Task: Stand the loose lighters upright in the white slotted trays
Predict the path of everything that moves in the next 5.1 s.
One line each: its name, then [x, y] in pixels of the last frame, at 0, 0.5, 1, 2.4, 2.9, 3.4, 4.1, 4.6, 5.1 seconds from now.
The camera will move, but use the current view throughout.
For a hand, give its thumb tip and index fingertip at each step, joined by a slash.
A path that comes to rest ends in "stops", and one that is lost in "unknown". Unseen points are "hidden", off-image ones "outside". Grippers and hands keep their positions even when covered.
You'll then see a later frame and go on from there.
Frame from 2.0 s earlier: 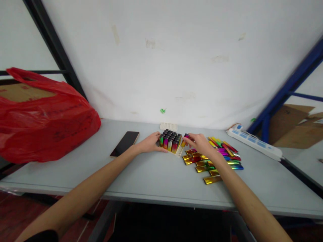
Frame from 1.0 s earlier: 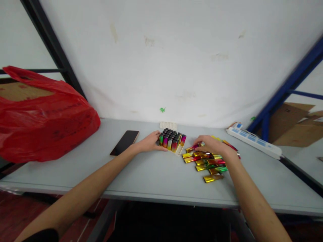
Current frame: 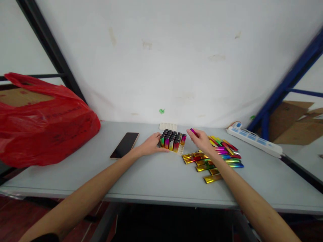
purple and gold lighter: [194, 133] [193, 136] [188, 143] [183, 141] [183, 141] [183, 141] [183, 141] hidden hidden
red and gold lighter: hidden hidden hidden [194, 146] [195, 135] [196, 132] [192, 136] [185, 143] [183, 144]
right hand: [186, 130]/[192, 138] [185, 132]/[192, 141] [184, 137]/[190, 144] [188, 150]/[189, 149] [190, 134]/[192, 135] [188, 129]/[195, 138] [186, 134]/[190, 140] [182, 142]/[188, 147] [181, 143]/[187, 147]

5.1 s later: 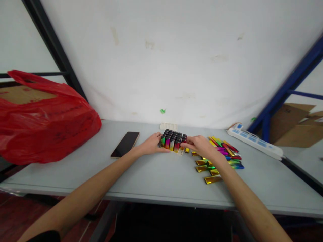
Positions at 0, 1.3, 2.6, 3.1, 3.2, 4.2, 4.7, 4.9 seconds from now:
silver and gold lighter: [187, 149] [196, 130] [187, 148] [182, 146] stops
red and gold lighter: hidden hidden hidden hidden hidden [213, 138] [208, 132] [200, 127]
right hand: [181, 143]/[187, 147] [190, 128]/[189, 128] [181, 143]/[187, 148] [180, 144]/[187, 149] [181, 144]/[186, 148] [211, 138]/[211, 139] [204, 128]/[207, 130] [202, 127]/[207, 129]

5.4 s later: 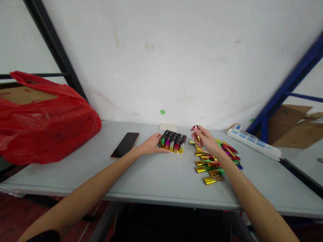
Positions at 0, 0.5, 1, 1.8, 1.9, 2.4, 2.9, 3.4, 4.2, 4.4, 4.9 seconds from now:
white slotted tray: [173, 150] [172, 149] [172, 150] [171, 150] [171, 150] [174, 147] [188, 137] stops
white slotted tray: [169, 127] [169, 127] [169, 127] [169, 127] [169, 127] [169, 127] [169, 127] [169, 127] [177, 150] [178, 148] [182, 148]
red and gold lighter: [198, 135] [193, 139] [194, 141] [182, 148] [182, 148] [195, 134] stops
blue and gold lighter: [201, 143] [201, 143] [201, 143] [201, 143] [201, 143] [201, 143] [201, 143] [201, 143] [203, 141] [204, 140] [200, 131]
left hand: [170, 153]/[166, 143] [170, 153]/[165, 144] [170, 153]/[166, 144] [169, 153]/[165, 144] [169, 153]/[165, 143] [172, 150]/[168, 142] [184, 140]/[177, 134] [178, 139]/[171, 129] [172, 157]/[175, 143] [174, 155]/[169, 143] [176, 156]/[173, 143]
right hand: [193, 128]/[191, 132] [188, 130]/[194, 141] [189, 131]/[186, 138] [181, 151]/[185, 149] [181, 151]/[186, 149] [200, 126]/[205, 139] [210, 128]/[216, 122] [210, 132]/[211, 125] unknown

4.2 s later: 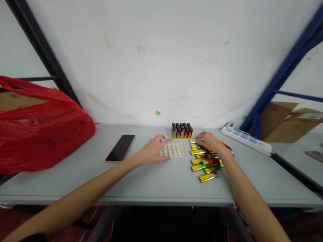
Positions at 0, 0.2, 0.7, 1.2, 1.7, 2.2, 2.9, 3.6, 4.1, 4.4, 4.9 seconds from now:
white slotted tray: [172, 150] [173, 148] [177, 148] [178, 153] stops
blue and gold lighter: [197, 140] [198, 140] [193, 131] [184, 133] [181, 139] [175, 139] [169, 142] stops
green and gold lighter: hidden hidden hidden [209, 141] [209, 141] [209, 141] [209, 141] [208, 140] [200, 131] [193, 135] [188, 137]

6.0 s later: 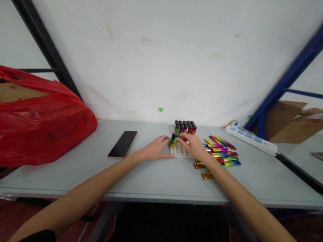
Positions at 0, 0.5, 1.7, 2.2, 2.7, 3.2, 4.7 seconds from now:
blue and gold lighter: hidden hidden hidden [198, 129] [192, 135] [191, 136] [176, 144]

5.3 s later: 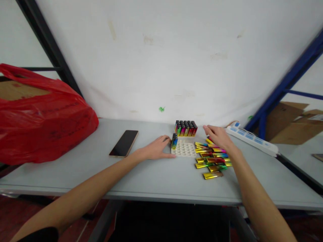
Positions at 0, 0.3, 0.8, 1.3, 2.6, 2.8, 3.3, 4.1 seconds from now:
silver and gold lighter: [201, 145] [202, 144] [202, 139] [198, 132] [183, 144] [177, 144] [174, 147] [174, 147]
right hand: [202, 127]/[206, 138] [203, 152]/[204, 150] [201, 140]/[205, 140] [196, 126]/[193, 133] [179, 138]/[188, 144] [177, 140]/[182, 147] [183, 136]/[191, 148] [213, 143]/[216, 144]

